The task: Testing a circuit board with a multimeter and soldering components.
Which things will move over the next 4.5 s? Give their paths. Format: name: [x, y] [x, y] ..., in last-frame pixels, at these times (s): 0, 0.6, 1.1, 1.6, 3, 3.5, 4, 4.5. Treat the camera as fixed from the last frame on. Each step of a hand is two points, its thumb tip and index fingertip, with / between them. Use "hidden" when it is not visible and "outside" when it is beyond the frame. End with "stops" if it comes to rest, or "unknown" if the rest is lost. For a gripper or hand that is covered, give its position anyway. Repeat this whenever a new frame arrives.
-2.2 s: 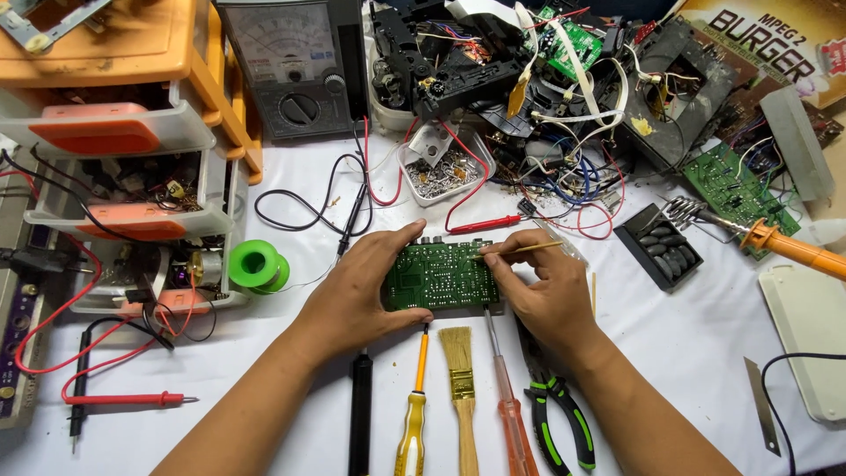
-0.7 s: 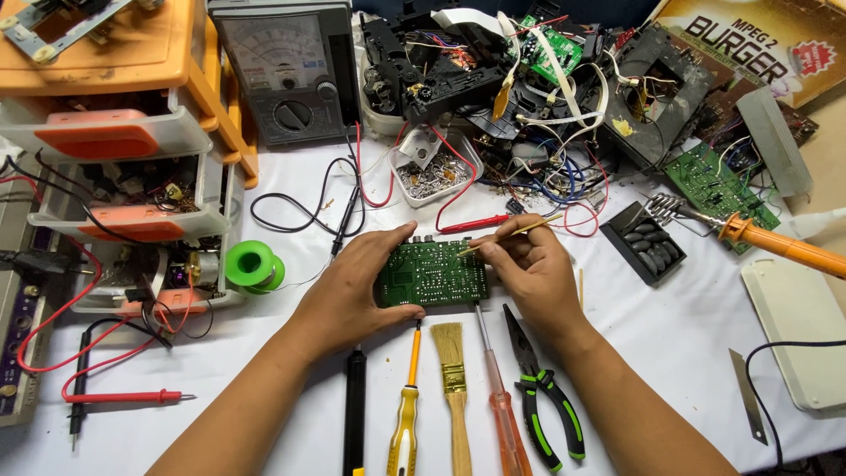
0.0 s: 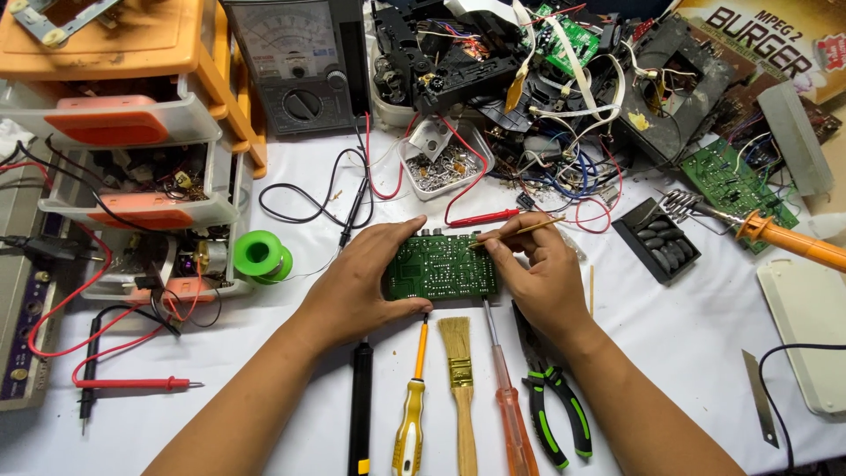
right hand: [489, 241]/[500, 233] [482, 245]/[491, 243] [481, 244]/[490, 241] [487, 241]/[493, 240] [496, 239]/[503, 237] [485, 247]/[492, 243] stops

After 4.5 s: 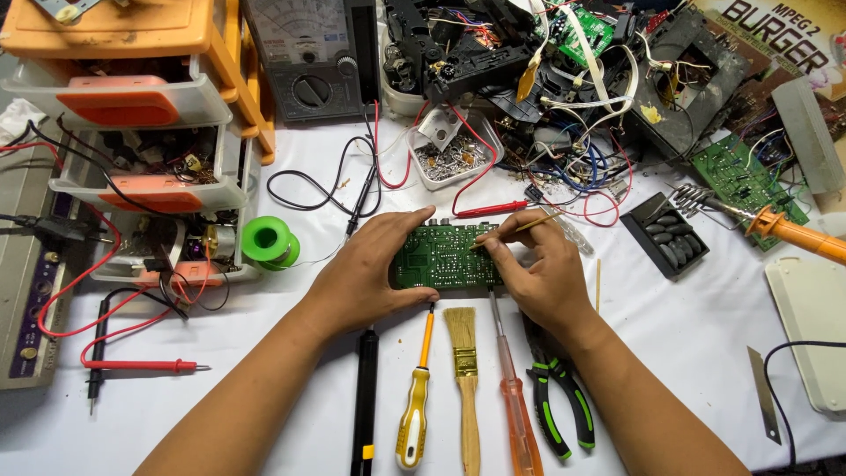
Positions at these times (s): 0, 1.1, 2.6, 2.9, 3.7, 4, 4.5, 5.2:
thin wooden stick: [518, 230] [514, 245] [514, 245] [515, 243] [519, 245] [522, 248] [544, 234] [546, 238]
right hand: [489, 242]/[498, 236] [480, 266]/[485, 262] [483, 262]/[487, 256] [485, 259]/[492, 254] [492, 253]/[497, 253] [485, 264]/[492, 257] [512, 239]/[513, 236] [515, 242]/[515, 238]

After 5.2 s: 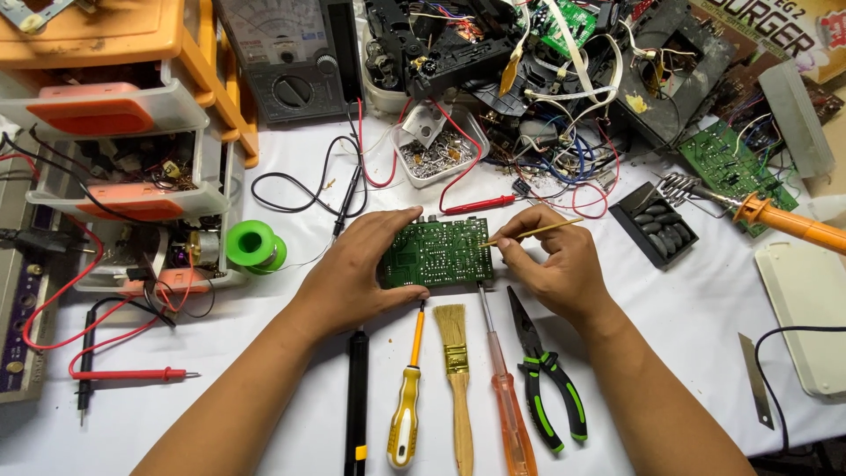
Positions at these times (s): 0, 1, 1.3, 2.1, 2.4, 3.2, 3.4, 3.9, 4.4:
thin wooden stick: [531, 233] [526, 237] [634, 196] [541, 310] stops
orange soldering iron: [775, 217] [775, 217] [775, 217] [775, 217] [785, 221] [804, 196] [811, 187] [617, 230] [621, 225]
left hand: [422, 291]/[422, 207] [421, 291]/[421, 206] [425, 297]/[417, 209] [383, 238]/[388, 191] [370, 230]/[375, 185] [329, 218]/[336, 186] [328, 212]/[332, 181] [200, 154]/[185, 115] [337, 198]/[356, 174]
right hand: [502, 237]/[502, 233] [499, 258]/[496, 253] [589, 201]/[559, 197] [761, 248]/[787, 260] [805, 215]/[817, 208] unknown

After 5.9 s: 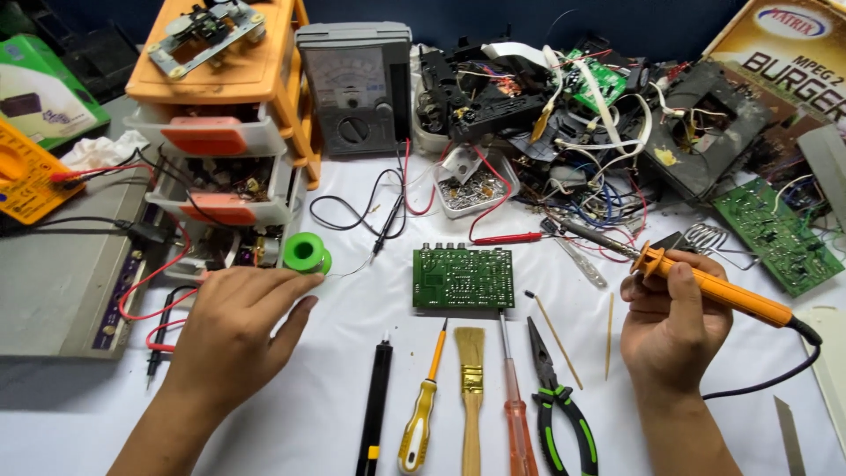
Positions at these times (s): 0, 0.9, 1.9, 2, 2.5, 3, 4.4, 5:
orange soldering iron: [687, 276] [669, 275] [671, 276] [668, 276] [659, 274] [645, 279] [627, 278] [602, 292]
green solder wire spool: [307, 255] [323, 274] [123, 269] [145, 275] [236, 300] [307, 319] stops
left hand: [311, 300]/[320, 279] [332, 292]/[332, 292] [121, 193]/[140, 207] [275, 276]/[297, 276] [349, 333]/[344, 322] [411, 279]/[411, 245] [418, 249]/[419, 247] [423, 274]/[426, 271]
right hand: [680, 266]/[672, 261] [665, 264]/[656, 260] [663, 266]/[654, 262] [660, 266]/[652, 262] [653, 265]/[644, 261] [637, 268]/[629, 257] [622, 269]/[613, 259] [585, 280]/[585, 277]

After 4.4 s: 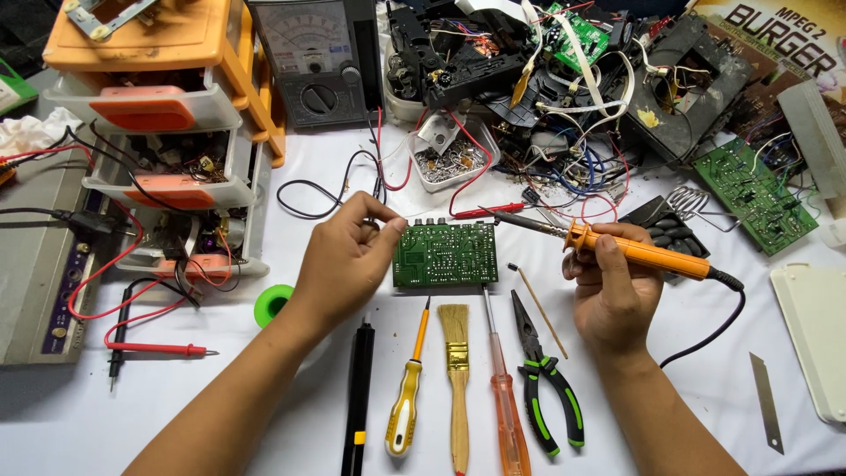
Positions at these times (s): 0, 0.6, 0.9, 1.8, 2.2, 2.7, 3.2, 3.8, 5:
orange soldering iron: [613, 247] [588, 263] [590, 266] [566, 271] [561, 273] [557, 277] stops
left hand: [397, 227]/[398, 224] [403, 253]/[407, 250] [402, 251]/[406, 250] [402, 256]/[404, 252] stops
right hand: [608, 238]/[598, 228] [571, 252]/[571, 248] [575, 254]/[573, 252] [547, 260]/[546, 258] [542, 263]/[541, 259] [537, 269]/[538, 265] stops

